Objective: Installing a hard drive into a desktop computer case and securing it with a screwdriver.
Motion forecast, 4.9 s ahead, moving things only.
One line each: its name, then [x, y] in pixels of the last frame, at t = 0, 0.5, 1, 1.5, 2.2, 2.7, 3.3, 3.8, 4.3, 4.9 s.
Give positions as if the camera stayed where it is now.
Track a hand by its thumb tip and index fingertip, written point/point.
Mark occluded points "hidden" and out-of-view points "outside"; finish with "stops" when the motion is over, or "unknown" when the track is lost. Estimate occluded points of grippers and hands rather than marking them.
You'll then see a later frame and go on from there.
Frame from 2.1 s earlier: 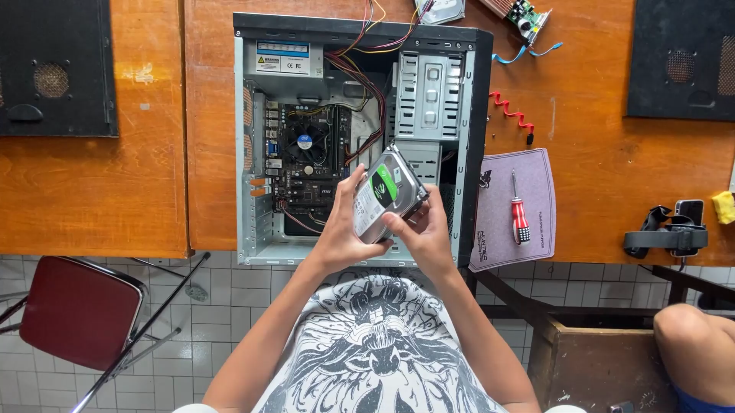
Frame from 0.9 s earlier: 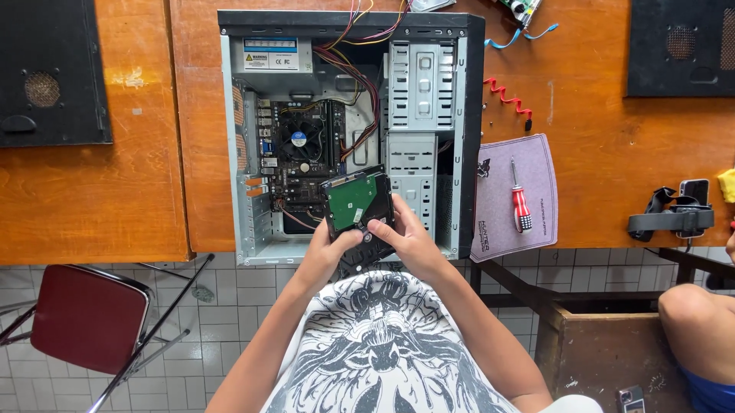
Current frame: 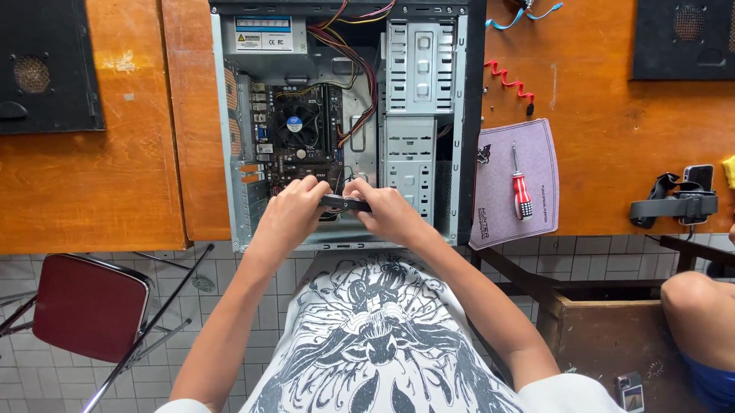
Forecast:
hard drive with green label: [342, 204] [343, 218] [345, 221] [353, 220] [358, 220] [358, 220] [360, 220] [366, 220] [368, 220] [369, 214]
left hand: [321, 211]/[324, 197] [316, 227]/[323, 213] [320, 227]/[329, 214] [338, 231]/[339, 216] [334, 231]/[337, 216] [334, 233]/[340, 220] [357, 230]/[347, 220] [372, 240]/[366, 211] [372, 231]/[368, 213] [379, 222]/[371, 209]
right hand: [355, 213]/[348, 196] [408, 156]/[406, 145] [453, 144]/[450, 140] [472, 147]/[469, 144] stops

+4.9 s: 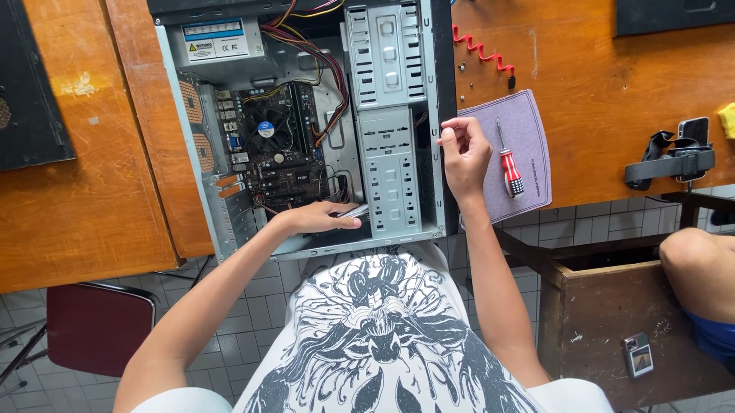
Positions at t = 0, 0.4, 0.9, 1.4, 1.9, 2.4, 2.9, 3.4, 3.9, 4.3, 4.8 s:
red and white screwdriver: [509, 168] [509, 168] [509, 168] [509, 168] [509, 168] [509, 168] [509, 168] [509, 168] [506, 144] [505, 154] [481, 81]
left hand: [362, 223]/[355, 207] [368, 228]/[361, 206] [361, 237]/[369, 207] [342, 240]/[363, 207] [360, 225]/[370, 210] [367, 224]/[375, 212] [365, 224]/[372, 215] [365, 223]/[371, 213] [359, 223]/[365, 207] stops
right hand: [447, 129]/[442, 128] [446, 129]/[442, 126] [446, 128]/[442, 127] [447, 128]/[443, 128] [447, 129]/[443, 127] [447, 129]/[443, 128] [447, 129]/[443, 128] [447, 129]/[443, 128] [500, 148]/[512, 141] [499, 162]/[508, 151] [466, 89]/[476, 84]

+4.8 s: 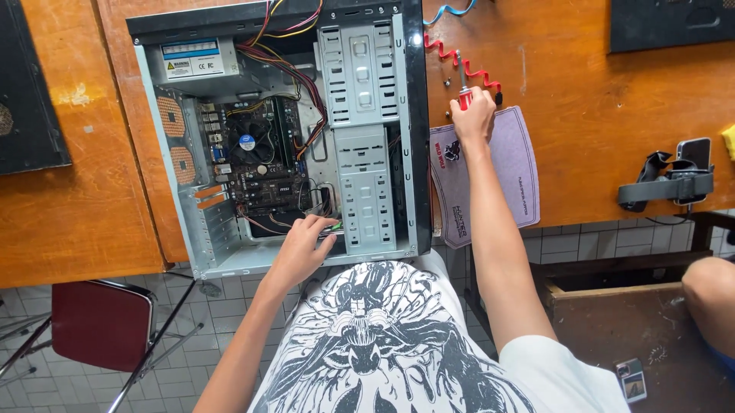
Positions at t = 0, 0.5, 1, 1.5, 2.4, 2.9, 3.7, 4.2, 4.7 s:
red and white screwdriver: [465, 96] [464, 90] [452, 80] [462, 88] [366, 209] [331, 239] [336, 241] [347, 243] [351, 247]
small metal screw: hidden hidden hidden hidden [344, 203] [296, 193] [286, 213] [290, 224] [295, 230]
left hand: [334, 238]/[337, 223] [335, 236]/[336, 222] [334, 236]/[334, 223] [332, 233]/[336, 220] [343, 205]/[346, 194] [289, 197]/[281, 180] [288, 220]/[282, 204] [289, 230]/[291, 219] [289, 233]/[294, 226]
right hand: [452, 103]/[462, 98] [455, 96]/[461, 88] [445, 85]/[451, 81] [453, 90]/[457, 88] [348, 211]/[350, 204] [327, 245]/[326, 232] [333, 250]/[330, 223] [347, 251]/[337, 226] [349, 255]/[337, 229]

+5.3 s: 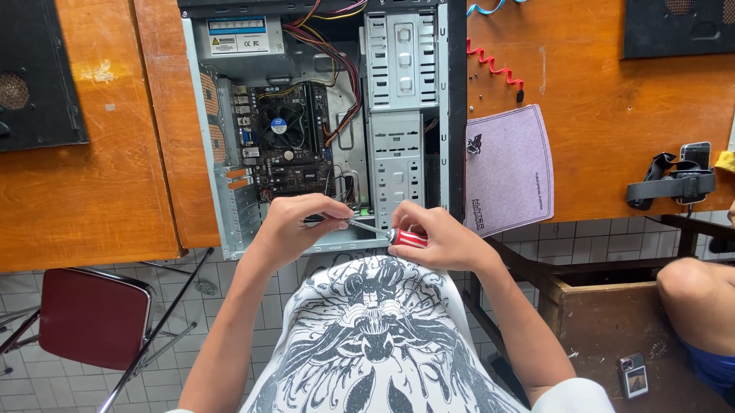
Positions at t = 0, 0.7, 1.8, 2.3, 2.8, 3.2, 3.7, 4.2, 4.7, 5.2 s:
red and white screwdriver: [402, 237] [438, 220] [468, 220] [453, 230] [446, 232] [436, 233] [433, 236] [438, 234] [435, 236] [433, 240]
small metal screw: [348, 220] [362, 199] [393, 208] [416, 222] [414, 225] [413, 227] stops
left hand: [344, 221]/[353, 214] [364, 207]/[360, 191] [383, 213]/[378, 176] [381, 226]/[374, 205] stops
right hand: [393, 252]/[391, 226] [452, 242]/[460, 212] [471, 230]/[508, 211] [450, 237]/[461, 224] [442, 241]/[448, 228] [432, 254]/[440, 219] [437, 259]/[433, 224] [448, 258]/[440, 229] [443, 260]/[434, 229] [439, 265]/[432, 231]

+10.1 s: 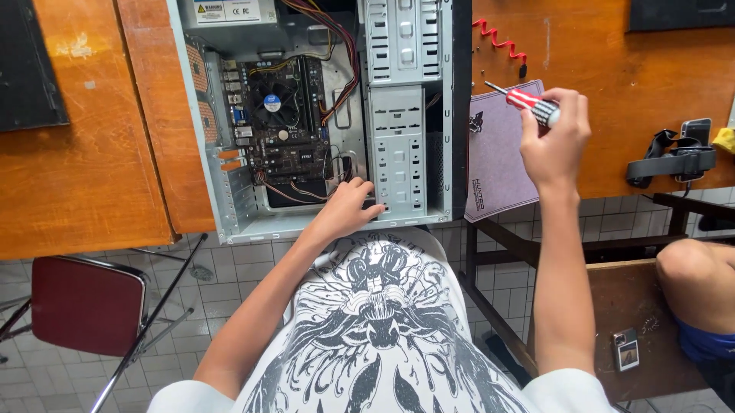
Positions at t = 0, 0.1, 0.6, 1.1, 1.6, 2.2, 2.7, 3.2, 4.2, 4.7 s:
red and white screwdriver: [526, 103] [514, 99] [515, 97] [525, 150] [435, 176] [419, 186] [412, 194] [418, 214] [402, 221] [388, 227]
small metal screw: [473, 84] [473, 84] [481, 81] [441, 120] [373, 166] [341, 167] [335, 167] [371, 205] [373, 213] hidden
left hand: [382, 207]/[373, 192] [380, 208]/[372, 193] [381, 207]/[373, 195] [400, 137]/[409, 123] [369, 162]/[380, 151] [335, 163]/[329, 150] [328, 160]/[322, 151] [372, 204]/[368, 181] [378, 209]/[370, 192] [379, 209]/[371, 194]
right hand: [524, 113]/[543, 99] [512, 109]/[531, 94] [512, 106]/[529, 92] [536, 168]/[563, 147] [441, 187]/[455, 175] [425, 201]/[443, 190] [419, 210]/[437, 199] [413, 226]/[427, 208] [399, 233]/[397, 218] [387, 246]/[380, 218]

